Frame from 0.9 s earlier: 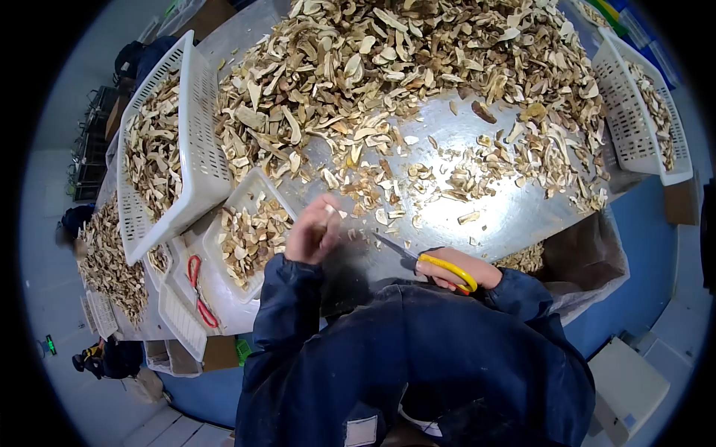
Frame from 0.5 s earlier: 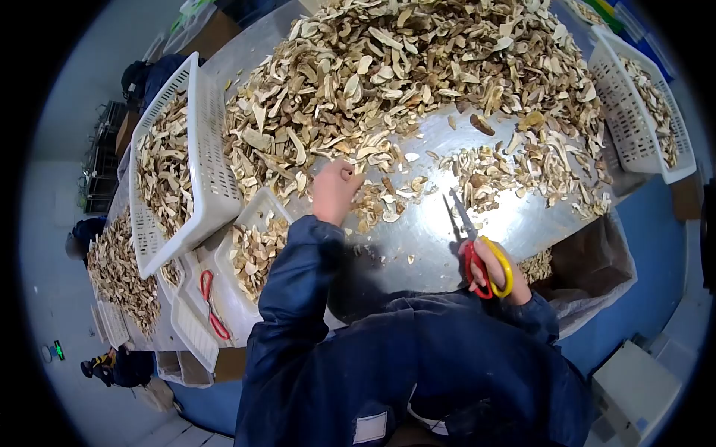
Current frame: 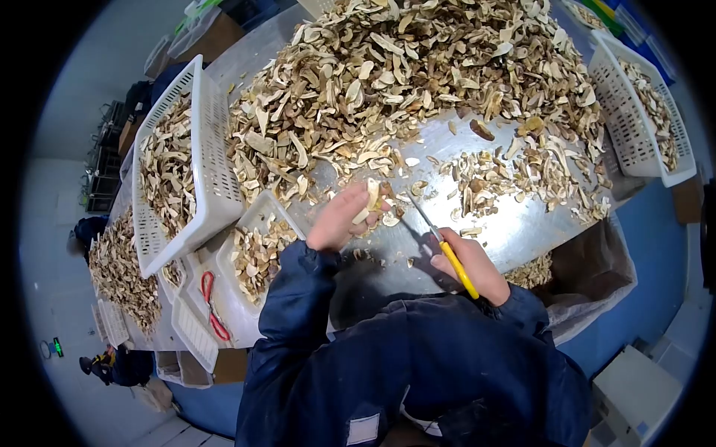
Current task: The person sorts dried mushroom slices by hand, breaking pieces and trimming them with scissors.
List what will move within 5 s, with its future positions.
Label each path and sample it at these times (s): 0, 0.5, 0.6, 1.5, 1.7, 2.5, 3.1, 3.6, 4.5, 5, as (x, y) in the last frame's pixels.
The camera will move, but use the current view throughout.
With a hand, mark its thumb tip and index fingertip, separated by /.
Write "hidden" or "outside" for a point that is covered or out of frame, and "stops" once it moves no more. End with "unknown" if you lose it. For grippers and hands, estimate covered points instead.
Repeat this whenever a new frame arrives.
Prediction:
scissors with yellow and red handles: (443, 245) (431, 263) (436, 260) (448, 254) (452, 254) (457, 249) (449, 238) (464, 244) (429, 263) (453, 257)
yellowish dried mushroom slice: (371, 197) (391, 237) (386, 231) hidden hidden hidden hidden hidden hidden hidden
left hand: (369, 193)/(382, 194) (391, 232)/(395, 241) (383, 231)/(394, 237) (347, 173)/(351, 178) (362, 157)/(363, 145) (378, 172)/(372, 164) (265, 238)/(252, 226) (388, 164)/(374, 152) (388, 231)/(392, 232) (332, 146)/(326, 138)
right hand: (430, 260)/(439, 239) (421, 280)/(433, 261) (423, 279)/(435, 257) (433, 270)/(444, 246) (437, 269)/(449, 247) (441, 262)/(453, 242) (434, 251)/(445, 233) (448, 256)/(459, 240) (420, 280)/(433, 266) (440, 272)/(449, 258)

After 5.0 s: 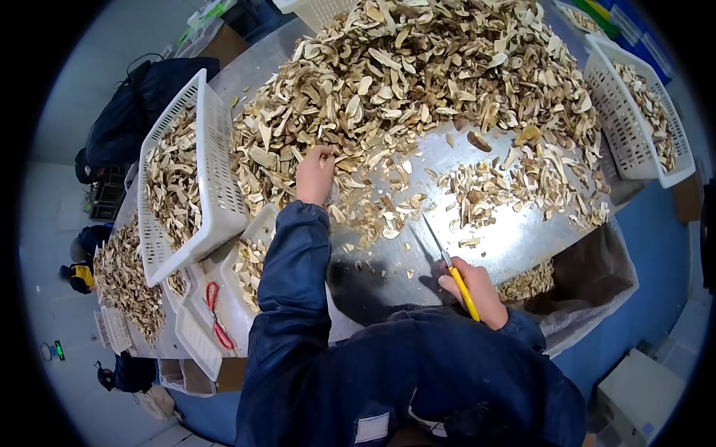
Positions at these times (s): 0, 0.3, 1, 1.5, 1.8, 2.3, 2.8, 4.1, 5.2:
scissors with yellow and red handles: (451, 267) (446, 263) (445, 262) (423, 270) (415, 269) (433, 265) (438, 261) (401, 289) (397, 259)
narrow white mushroom slice: hidden hidden hidden (344, 219) (365, 232) (319, 200) hidden hidden hidden
left hand: (333, 161)/(327, 153) (342, 201)/(345, 193) (348, 192)/(353, 190) (358, 215)/(357, 207) (375, 229)/(369, 221) (340, 192)/(342, 188) (324, 190)/(328, 187) (329, 180)/(315, 175) (351, 225)/(349, 222)
right hand: (438, 281)/(448, 268) (434, 279)/(444, 265) (431, 278)/(442, 262) (409, 290)/(417, 261) (401, 288)/(409, 263) (421, 277)/(424, 270) (427, 273)/(430, 266) (422, 295)/(412, 274) (383, 281)/(394, 242)

